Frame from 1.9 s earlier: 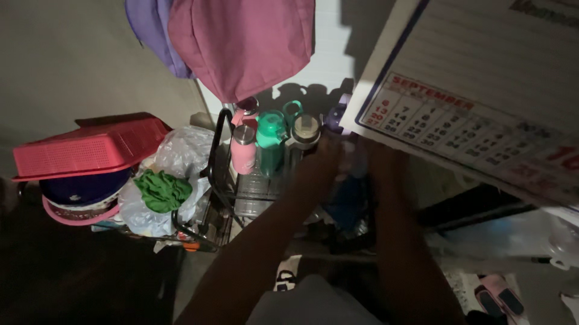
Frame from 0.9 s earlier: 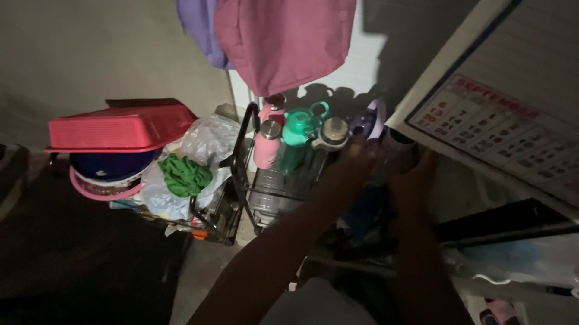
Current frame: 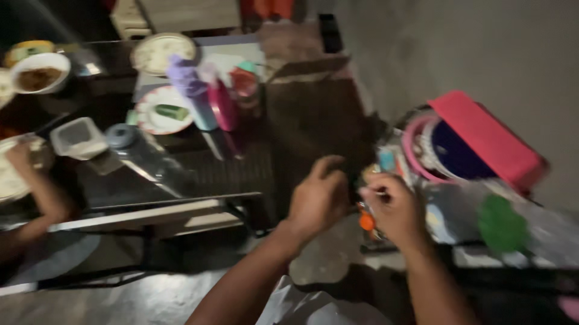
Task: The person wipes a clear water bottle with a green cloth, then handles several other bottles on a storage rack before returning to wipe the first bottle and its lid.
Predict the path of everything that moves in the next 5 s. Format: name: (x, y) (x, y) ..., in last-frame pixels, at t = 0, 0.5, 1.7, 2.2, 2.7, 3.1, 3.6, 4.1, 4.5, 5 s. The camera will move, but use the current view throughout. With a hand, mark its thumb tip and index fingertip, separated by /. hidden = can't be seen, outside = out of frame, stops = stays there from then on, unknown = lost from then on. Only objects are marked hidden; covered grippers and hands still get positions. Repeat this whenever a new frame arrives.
magenta bottle with translucent cap: (222, 104) (184, 100) (386, 178) outside outside outside outside outside outside outside
bottle with orange-red lid: (244, 88) (211, 90) (425, 190) outside outside outside outside outside outside outside
left hand: (345, 197)/(347, 185) (205, 128)/(173, 99) (362, 178)/(383, 147) outside outside outside outside outside (472, 258)/(506, 227) (215, 177)/(213, 164)
right hand: (365, 191)/(369, 182) (224, 113)/(231, 82) (397, 196)/(437, 167) outside outside outside outside outside (492, 254)/(497, 251) (239, 164)/(246, 143)

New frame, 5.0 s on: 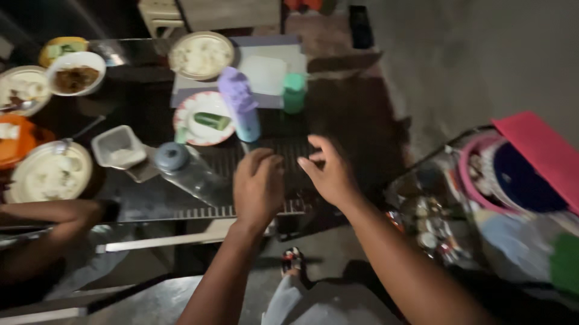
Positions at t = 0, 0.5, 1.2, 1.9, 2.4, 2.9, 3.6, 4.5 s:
clear bottle with grey lid and green loop: (190, 172) (179, 159) (318, 158) outside outside outside outside outside
lavender and blue bottle: (240, 104) (227, 100) (394, 182) outside outside outside outside outside
left hand: (281, 171)/(282, 158) (202, 162)/(156, 136) (325, 170)/(306, 124) outside outside outside outside outside
right hand: (302, 160)/(310, 139) (218, 112)/(236, 69) (365, 188)/(395, 152) outside outside outside outside outside

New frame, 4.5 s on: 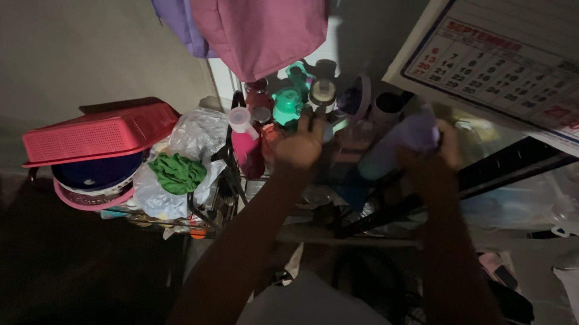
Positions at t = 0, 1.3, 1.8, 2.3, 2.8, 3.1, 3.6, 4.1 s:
lavender and blue bottle: (401, 146) outside outside outside outside outside hidden hidden
small mint green bottle: outside outside outside outside outside outside (132, 256) (408, 155)
left hand: (313, 141)/(316, 115) outside outside outside outside outside (175, 265)/(148, 228) (360, 193)/(352, 149)
right hand: (398, 151)/(425, 124) outside outside outside outside outside (145, 276)/(153, 219) (376, 166)/(411, 141)

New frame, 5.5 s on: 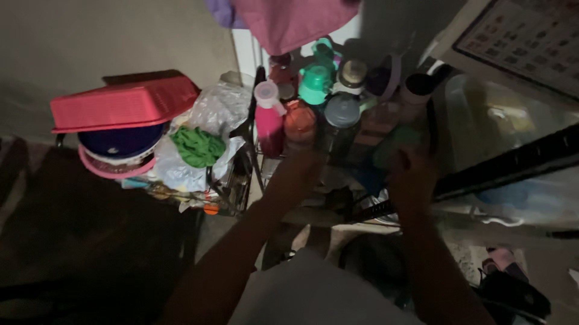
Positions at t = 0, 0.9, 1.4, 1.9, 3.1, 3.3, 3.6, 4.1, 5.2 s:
small mint green bottle: (398, 147) (409, 156) stops
flat blue packet: (367, 179) (367, 179) (379, 186) (353, 195) outside (557, 176) stops
left hand: (320, 172)/(324, 159) (298, 217)/(299, 212) (301, 217)/(301, 204) (297, 212)/(297, 201) (363, 234)/(365, 232) (353, 226)/(358, 226) (350, 233)/(349, 225) (340, 231)/(341, 220) (351, 227)/(348, 174)
right hand: (395, 154)/(398, 149) (392, 198)/(393, 206) (374, 199)/(383, 214) (366, 216)/(368, 221) outside/(570, 210) (513, 216)/(501, 212) (397, 211)/(390, 217) (371, 184)/(377, 185) (357, 233)/(378, 203)

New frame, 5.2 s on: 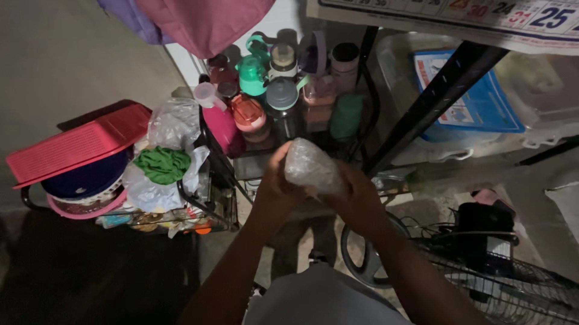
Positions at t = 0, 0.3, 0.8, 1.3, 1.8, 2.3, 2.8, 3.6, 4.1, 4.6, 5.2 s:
clear plastic-wrapped bundle: (314, 169) (302, 174) (465, 156) (442, 72) hidden hidden hidden hidden hidden hidden hidden
green cloth: (163, 164) (163, 164) (163, 164) (163, 164) (163, 164) (159, 163) (200, 190) (202, 207) (223, 224) (287, 217) (286, 195)
left hand: (312, 191)/(294, 144) (308, 184)/(292, 147) (321, 177)/(319, 171) (313, 180)/(315, 167) (277, 181)/(276, 171) (180, 208)/(179, 204) (171, 200)/(181, 192) (165, 195)/(177, 201) (197, 208)/(185, 185) (245, 206)/(243, 192) (261, 204)/(259, 188)
right hand: (320, 195)/(330, 161) (320, 198)/(324, 169) (411, 186)/(441, 165) (434, 99)/(462, 77) (305, 173)/(302, 166) (178, 165)/(178, 148) (224, 171)/(216, 171) (231, 188)/(225, 188) (247, 198)/(237, 202) (281, 201)/(272, 207) (300, 189)/(289, 197)

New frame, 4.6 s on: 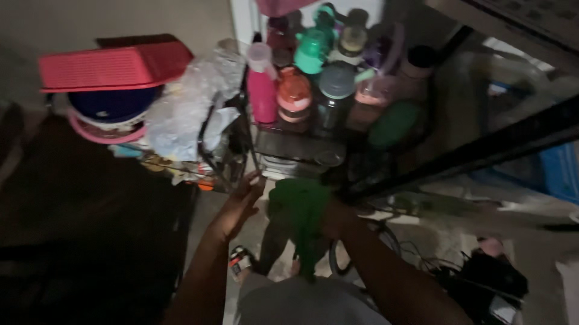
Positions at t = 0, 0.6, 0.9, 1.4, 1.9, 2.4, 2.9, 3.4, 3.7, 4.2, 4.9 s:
green cloth: (299, 212) (304, 186) (309, 197) (291, 181) (285, 185) (304, 167) (317, 172) (326, 178) (311, 194) (267, 167) (274, 195)
clear ribbed bottle with white lid: (297, 152) (297, 152) (297, 152) (297, 152) (297, 152) (297, 152) (290, 156) (280, 155) (276, 185) (246, 235) (245, 238)
left hand: (261, 187)/(262, 174) (277, 191)/(279, 175) (274, 183)/(278, 177) (259, 176)/(264, 173) (261, 179)/(266, 178) (276, 158)/(264, 148) (286, 148)/(266, 138) (289, 164)/(257, 156) (282, 210)/(266, 200) (282, 261)/(231, 233) (262, 254)/(227, 219)
right hand: (299, 194)/(287, 197) (319, 189)/(306, 193) (307, 190)/(294, 196) (314, 178)/(299, 184) (315, 172)/(299, 179) (326, 162)/(312, 169) (330, 172)/(318, 182) (337, 174)/(326, 182) (304, 193)/(296, 199) (261, 162)/(257, 164) (228, 151)/(222, 168)

